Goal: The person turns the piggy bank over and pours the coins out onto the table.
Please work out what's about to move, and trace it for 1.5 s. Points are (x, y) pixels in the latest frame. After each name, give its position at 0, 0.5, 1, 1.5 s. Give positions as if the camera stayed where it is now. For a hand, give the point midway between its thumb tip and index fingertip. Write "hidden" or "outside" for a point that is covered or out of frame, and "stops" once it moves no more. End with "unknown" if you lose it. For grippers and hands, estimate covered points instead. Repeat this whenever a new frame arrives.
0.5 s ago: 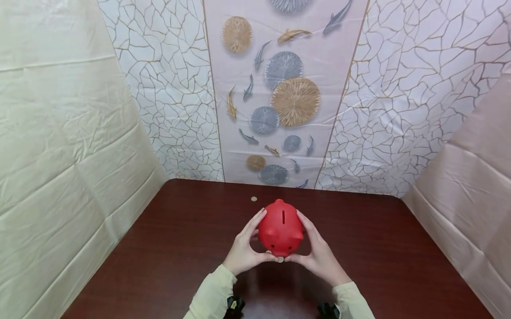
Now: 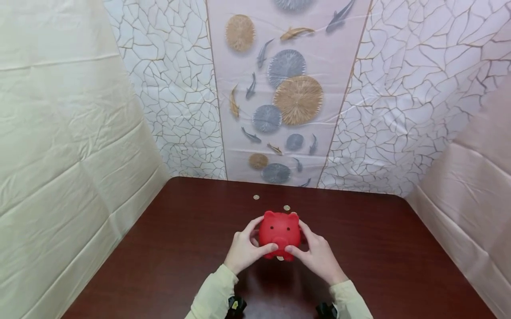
red piggy bank: (279, 235) (280, 248) (279, 248) (283, 236)

